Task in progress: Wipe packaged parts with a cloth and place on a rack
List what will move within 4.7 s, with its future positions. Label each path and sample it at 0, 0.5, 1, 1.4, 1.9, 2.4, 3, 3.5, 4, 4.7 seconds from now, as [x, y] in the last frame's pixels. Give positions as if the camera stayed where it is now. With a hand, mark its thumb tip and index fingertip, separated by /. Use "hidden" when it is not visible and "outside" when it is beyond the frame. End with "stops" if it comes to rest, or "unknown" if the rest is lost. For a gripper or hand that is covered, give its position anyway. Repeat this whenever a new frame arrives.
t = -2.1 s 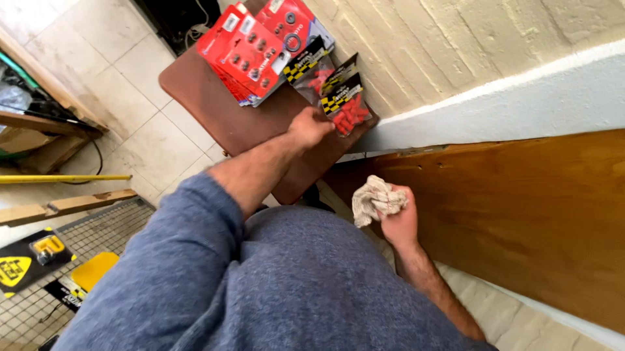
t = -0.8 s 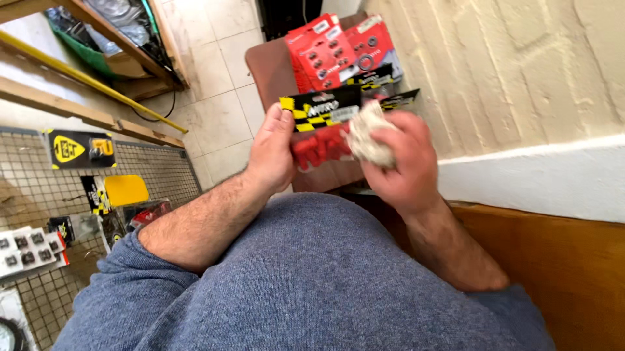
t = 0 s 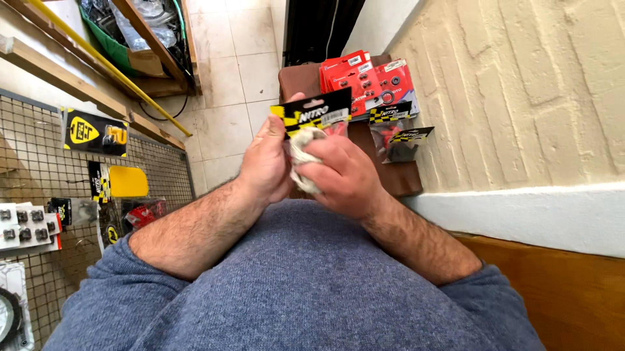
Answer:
off-white cloth: [306, 156] [355, 157] [378, 165] [322, 187] [378, 174] [379, 179] [376, 184] [352, 156] [312, 148] [331, 210]
Nitro bag of many red parts: [317, 117] [319, 140] [314, 151] [339, 137] [316, 148] [335, 163] [333, 164] [320, 161] [284, 180] [295, 222]
left hand: [272, 113]/[302, 94] [281, 113]/[297, 121] [284, 110]/[296, 116] [310, 136]/[318, 144] [269, 120]/[281, 129] [293, 135]/[304, 141] [291, 134]/[304, 142] [304, 150]/[291, 124] [296, 167]/[309, 193] [259, 168]/[325, 163]
right hand: [294, 173]/[294, 166] [345, 168]/[353, 161] [372, 175]/[387, 163] [312, 197]/[310, 193] [382, 163]/[384, 161] [353, 164]/[360, 160] [349, 170]/[360, 167] [338, 170]/[347, 165] [305, 187]/[321, 160] [342, 238]/[342, 223]

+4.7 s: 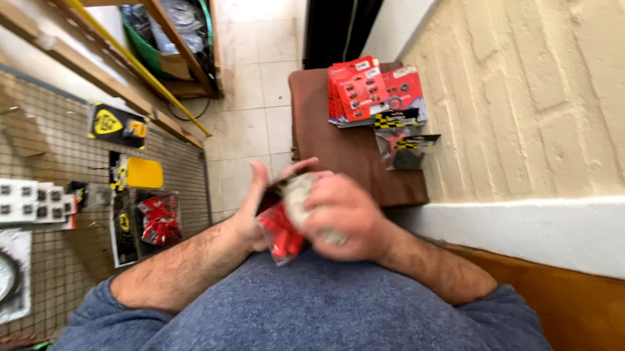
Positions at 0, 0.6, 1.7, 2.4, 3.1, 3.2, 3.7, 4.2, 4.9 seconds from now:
off-white cloth: [305, 203] [394, 160] [385, 158] stops
Nitro bag of many red parts: [279, 216] [297, 204] [246, 206] [120, 159] outside outside outside outside outside
left hand: [248, 161]/[314, 161] [304, 165]/[335, 169] [203, 221]/[204, 222] [55, 307]/[46, 280] outside outside outside outside outside
right hand: [315, 232]/[315, 216] [383, 171]/[389, 166] [243, 192]/[240, 183] [63, 144]/[68, 131] outside outside outside outside outside

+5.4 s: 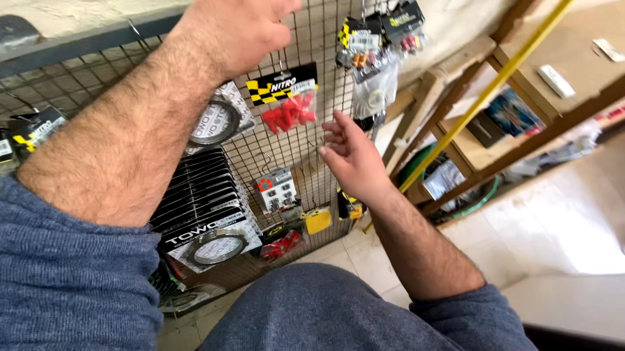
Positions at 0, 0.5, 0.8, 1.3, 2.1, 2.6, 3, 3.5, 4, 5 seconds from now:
left hand: [245, 34]/[258, 39] [351, 173]/[349, 159] outside outside outside outside outside outside outside outside
right hand: [322, 150]/[336, 110] [317, 334]/[322, 314] outside outside outside outside outside outside outside outside

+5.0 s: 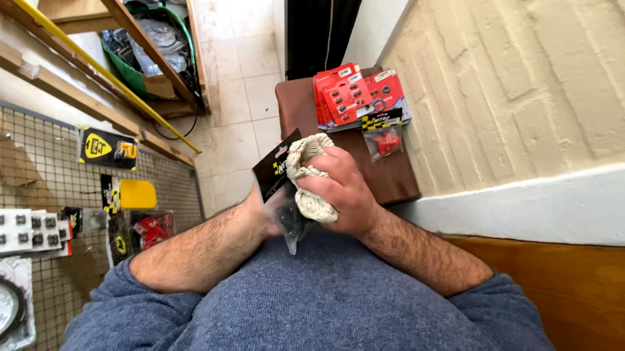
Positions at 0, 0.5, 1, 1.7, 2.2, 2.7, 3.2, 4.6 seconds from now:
off-white cloth: [311, 177] [345, 137] [397, 171] [359, 173] hidden hidden hidden [347, 160]
Nitro bag of black parts: [281, 190] [299, 206] [317, 176] [227, 181] [117, 229] outside outside hidden
left hand: [289, 149]/[311, 159] [298, 156]/[340, 189] [294, 157]/[305, 163] [223, 171]/[224, 174] [144, 212]/[144, 214] [60, 267]/[85, 251] [51, 277]/[68, 269] [158, 202]/[166, 203]
right hand: [300, 207]/[297, 183] [338, 152]/[344, 141] [390, 168]/[403, 169] [367, 185]/[360, 159] [189, 191]/[182, 182] outside outside [263, 165]/[262, 160]

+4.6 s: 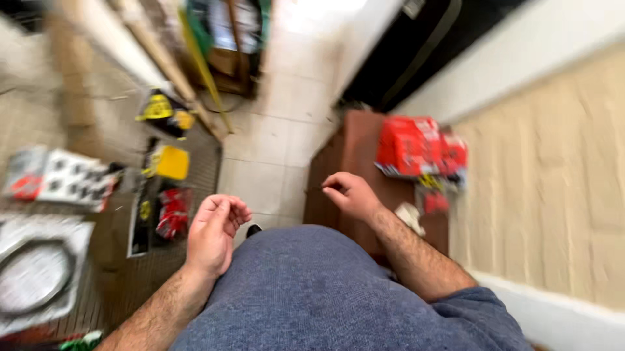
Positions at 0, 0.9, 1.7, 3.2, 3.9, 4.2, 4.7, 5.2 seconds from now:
off-white cloth: [409, 217] [460, 295] [523, 226] [482, 228] [450, 230] [525, 238] [457, 224] [466, 254]
Nitro bag of a few red parts: [436, 195] [438, 191] [473, 191] [411, 198] [469, 201] [425, 204] [417, 173] [400, 195]
left hand: [225, 201]/[232, 203] [425, 189]/[406, 178] [449, 193]/[452, 205] [374, 177]/[381, 168] [399, 198]/[408, 203] [386, 180]/[402, 180] [367, 142]/[380, 139] [395, 169]/[402, 176]
right hand: [324, 191]/[324, 185] [431, 301]/[444, 289] [445, 223]/[457, 214] [457, 238]/[477, 233] [378, 234]/[395, 222] [514, 265]/[523, 245] [403, 224]/[415, 216] [386, 250]/[401, 233]

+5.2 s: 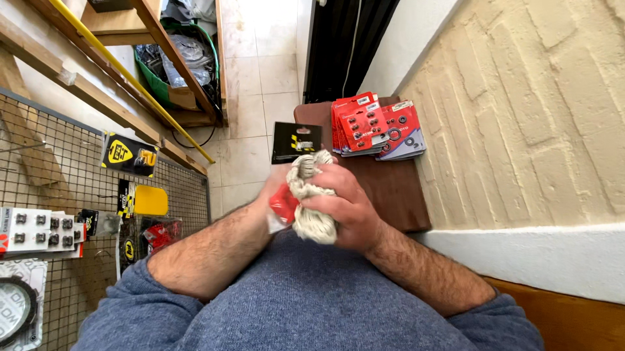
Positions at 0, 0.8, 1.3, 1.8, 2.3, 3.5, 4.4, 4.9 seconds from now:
off-white cloth: [312, 197] [286, 208] [400, 175] [322, 209] [398, 184] hidden hidden hidden
Nitro bag of a few red parts: [291, 168] [308, 174] [284, 212] [279, 196] [265, 178] outside outside outside
left hand: [299, 147]/[310, 152] [290, 177]/[313, 186] [316, 180]/[321, 189] [295, 164]/[306, 174] [229, 164]/[237, 170] [73, 257]/[84, 253] [67, 264]/[72, 264] [84, 250]/[92, 250]
right hand: [296, 223]/[302, 203] [280, 249]/[276, 222] [393, 200]/[402, 174] [312, 227]/[307, 215] [398, 195]/[400, 181] outside outside [5, 153]/[3, 144]

